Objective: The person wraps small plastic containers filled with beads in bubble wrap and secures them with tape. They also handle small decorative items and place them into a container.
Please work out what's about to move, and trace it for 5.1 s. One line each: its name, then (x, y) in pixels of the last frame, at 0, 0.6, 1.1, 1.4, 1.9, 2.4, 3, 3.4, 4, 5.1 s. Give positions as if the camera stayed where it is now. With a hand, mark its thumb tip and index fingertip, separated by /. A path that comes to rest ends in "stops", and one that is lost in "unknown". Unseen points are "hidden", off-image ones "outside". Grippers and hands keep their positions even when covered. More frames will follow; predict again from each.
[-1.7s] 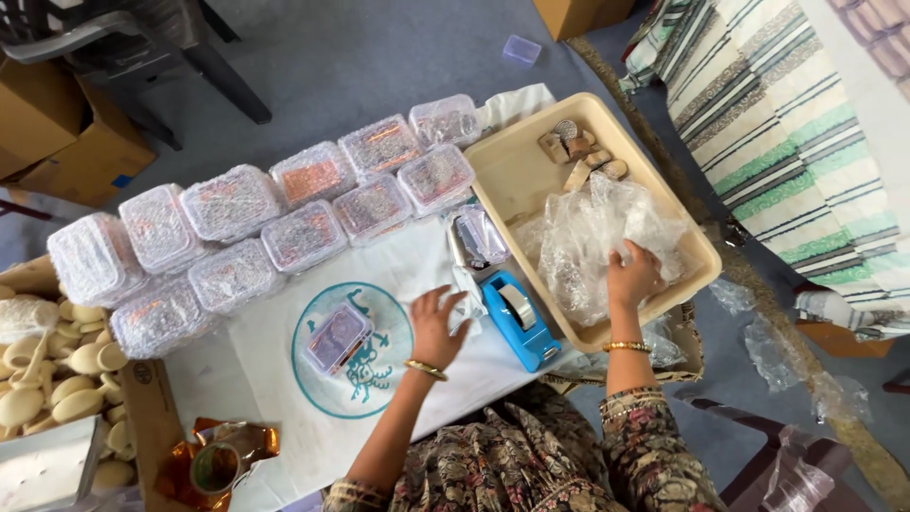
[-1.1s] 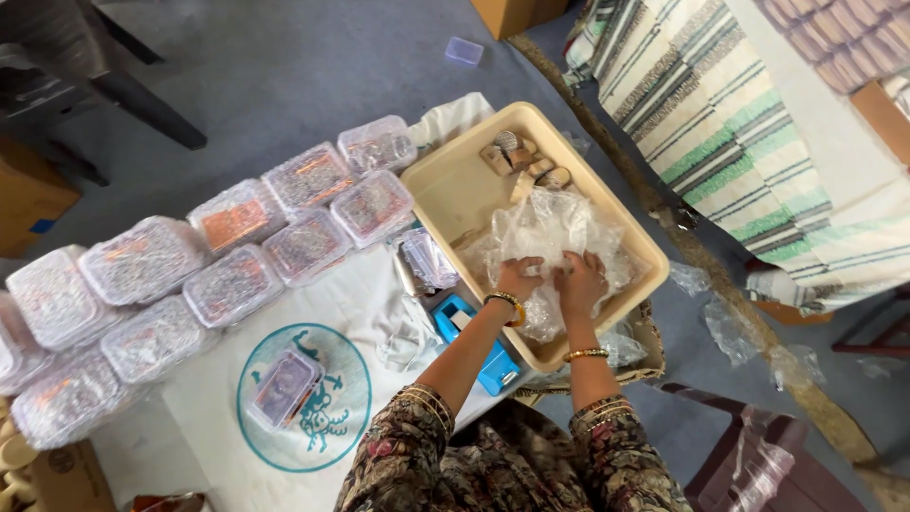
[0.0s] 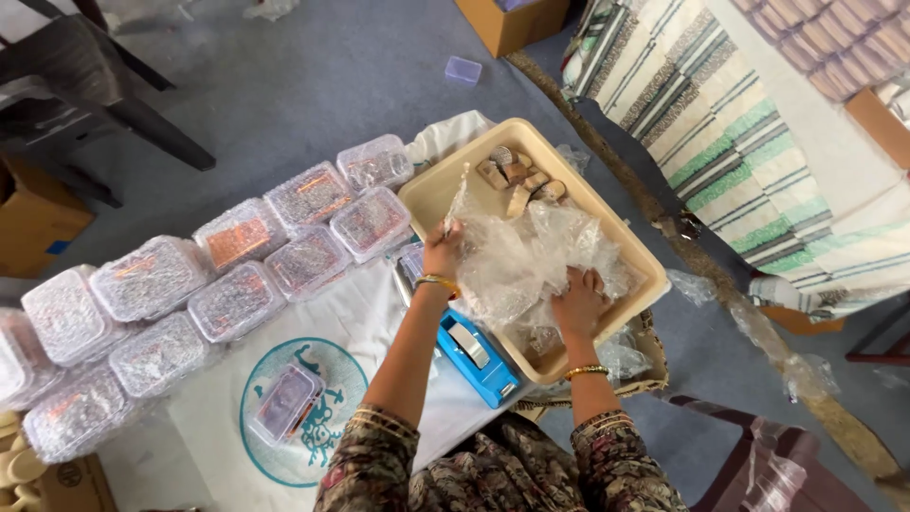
clear bubble wrap sheet: (500, 263) (336, 325) (292, 420) (266, 416) (238, 434) (222, 459) (211, 460) (249, 468) (273, 484) (290, 467)
left hand: (459, 224)/(461, 226) (263, 314)/(279, 320) (198, 459)/(220, 419) (172, 468)/(183, 459) (151, 455)/(156, 458) (153, 454)/(135, 442) (224, 462)/(214, 462) (231, 458)/(199, 442) (258, 453)/(258, 434) (250, 459)/(241, 458)
right hand: (553, 297)/(568, 272) (564, 298)/(576, 270) (340, 346)/(322, 332) (324, 335)/(321, 340) (295, 353)/(299, 353) (278, 420)/(266, 385) (256, 432)/(252, 409) (265, 425)/(260, 405) (262, 425)/(259, 406) (274, 448)/(286, 437)

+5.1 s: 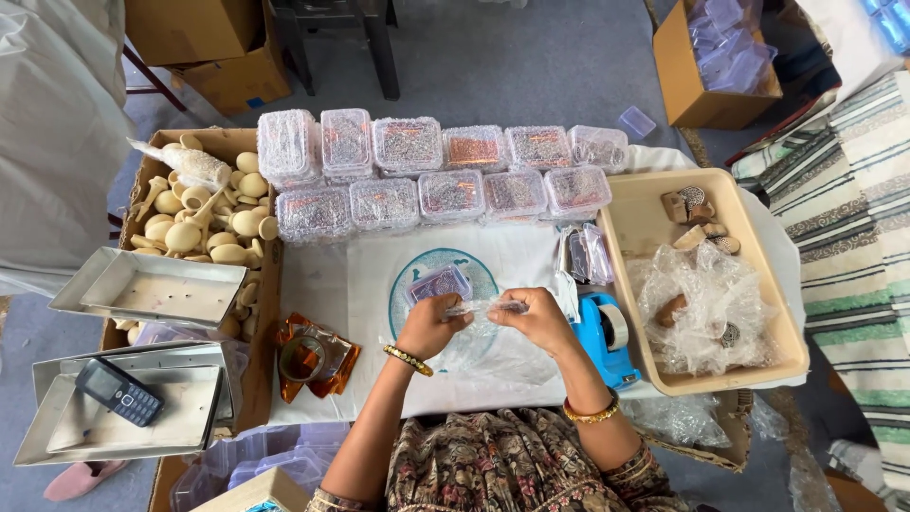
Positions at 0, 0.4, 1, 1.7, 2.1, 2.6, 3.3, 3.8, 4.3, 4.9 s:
clear bubble wrap sheet: (491, 341) (481, 337) (480, 342) (473, 341) (472, 329) (471, 317) (495, 323) (497, 325) (498, 326) (485, 290)
left hand: (472, 317)/(457, 315) (476, 327)/(475, 315) (484, 327)/(481, 320) (476, 319)/(465, 317) (473, 303)/(464, 306) (404, 274)/(408, 268) (314, 273)/(328, 276) (116, 305)/(137, 294) unknown
right hand: (490, 319)/(496, 317) (497, 312)/(499, 306) (495, 322)/(505, 325) (496, 323)/(497, 324) (490, 323)/(493, 324) (510, 304)/(506, 296) (525, 299)/(525, 280) (529, 301)/(526, 283) (525, 301)/(522, 288) (539, 258)/(532, 243)

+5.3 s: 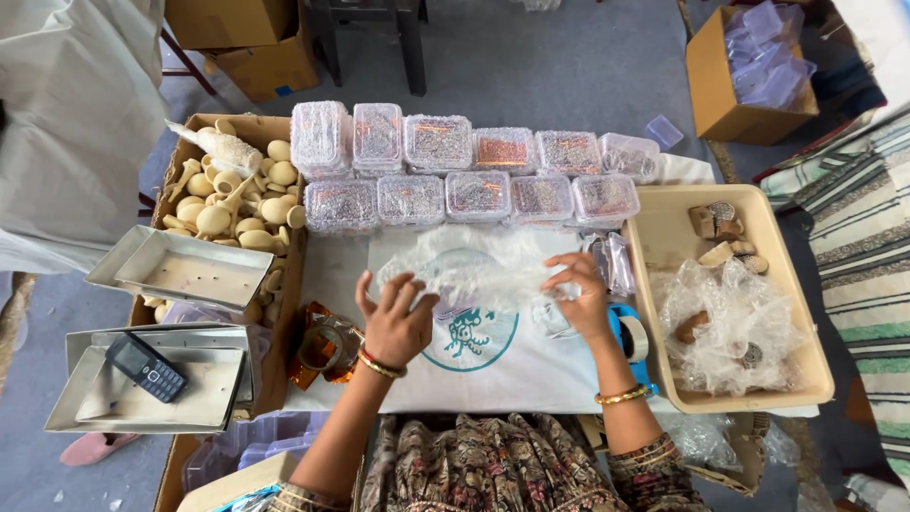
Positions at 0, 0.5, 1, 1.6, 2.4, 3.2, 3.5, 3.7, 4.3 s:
small plastic container of beads: (464, 292) (464, 292) (448, 292) (505, 364) (477, 322) stops
clear bubble wrap sheet: (476, 270) (454, 268) (441, 266) (470, 305) (466, 315) (467, 319) (475, 320) (478, 315) (474, 307)
left hand: (428, 294)/(435, 295) (415, 319)/(429, 308) (413, 310)/(429, 299) (448, 332)/(476, 311) (454, 362)/(467, 352) (453, 381)/(469, 379) (448, 333)/(464, 332) (449, 325)/(461, 310) (445, 308)/(443, 294)
right hand: (543, 289)/(549, 283) (488, 333)/(477, 317) (465, 324)/(451, 297) (515, 391)/(497, 345) (484, 331)/(478, 312) (476, 308)/(474, 294) (485, 361)/(485, 326) (502, 329)/(499, 324) (505, 298)/(505, 290)

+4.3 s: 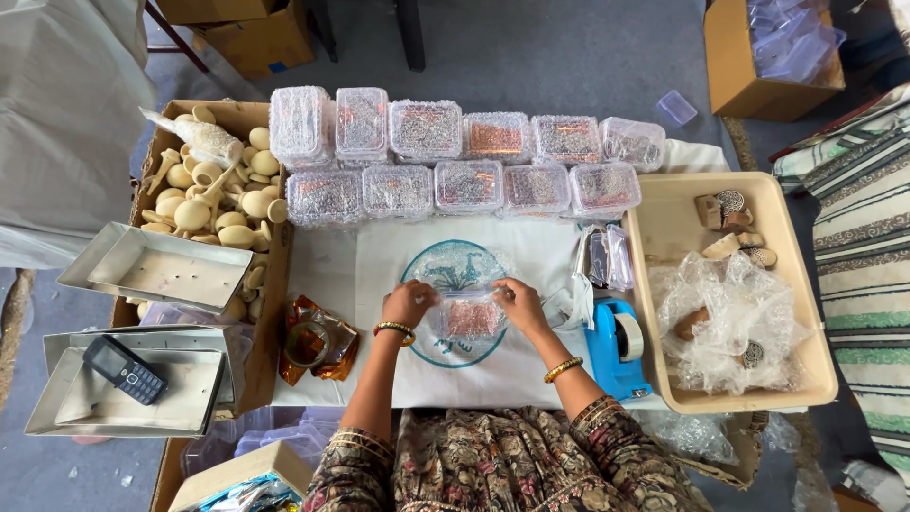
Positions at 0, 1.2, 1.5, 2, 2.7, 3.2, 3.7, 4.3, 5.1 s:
left hand: (434, 303)/(433, 289) (437, 281)/(445, 277) (439, 280)/(445, 274) (474, 340)/(499, 321) (477, 330)/(480, 299) (479, 328)/(479, 302) (472, 324)/(465, 287) (413, 304)/(425, 304) (473, 332)/(491, 306)
right hand: (496, 292)/(496, 285) (493, 277)/(493, 277) (491, 281)/(493, 282) (490, 286)/(493, 285) (466, 264)/(464, 244) (476, 295)/(471, 291) (480, 316)/(478, 315) (479, 327)/(464, 309) (521, 323)/(532, 306)

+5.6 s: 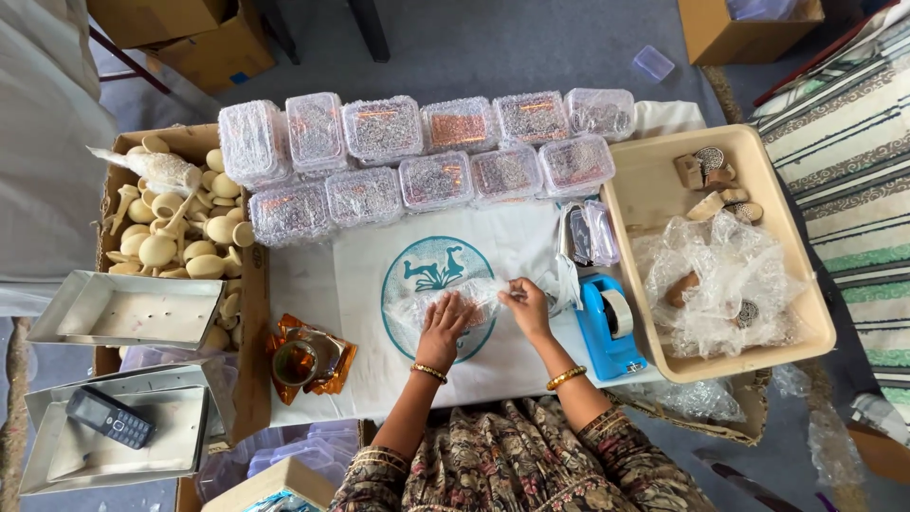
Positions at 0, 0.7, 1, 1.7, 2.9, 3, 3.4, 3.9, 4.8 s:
left hand: (453, 329)/(471, 306) (446, 334)/(469, 313) (445, 334)/(471, 313) (446, 335)/(471, 314) (462, 336)/(473, 294) (474, 327)/(478, 287) (473, 326)/(492, 306) (474, 332)/(493, 321) (471, 325)/(470, 294)
right hand: (496, 296)/(506, 295) (495, 313)/(497, 292) (502, 315)/(502, 301) (523, 325)/(508, 324) (500, 306)/(511, 295) (495, 315)/(511, 286) (502, 312)/(511, 292) (507, 302)/(502, 300) (493, 312)/(497, 304)

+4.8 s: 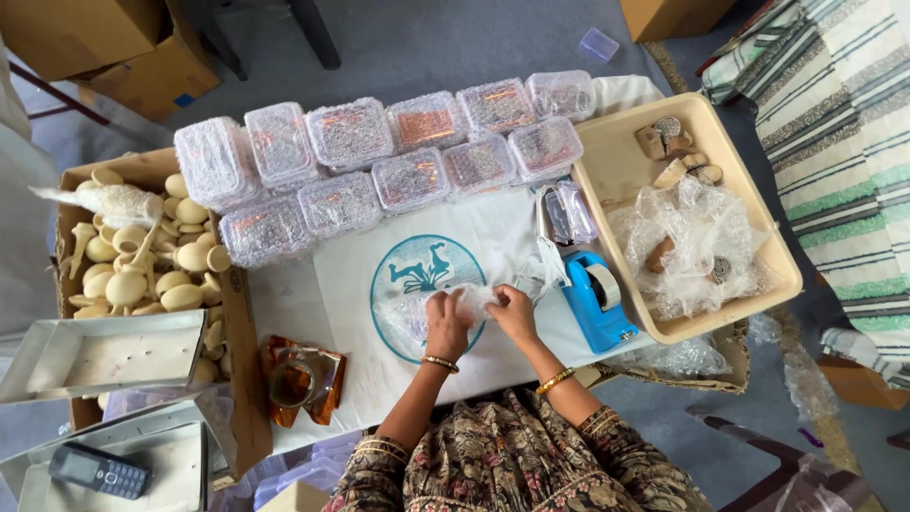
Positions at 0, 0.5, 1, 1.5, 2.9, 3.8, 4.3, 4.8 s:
clear bubble wrap sheet: (445, 304) (432, 309) stops
left hand: (465, 322)/(461, 291) (466, 355)/(468, 321) (443, 339)/(454, 310) (422, 339)/(432, 314) (373, 321)/(370, 313) (382, 302)/(378, 291) (336, 300)/(335, 293) (404, 328)/(392, 328)
right hand: (486, 306)/(488, 297) (462, 306)/(462, 294) (465, 333)/(451, 296) (444, 339)/(430, 304) (440, 356)/(418, 310) stops

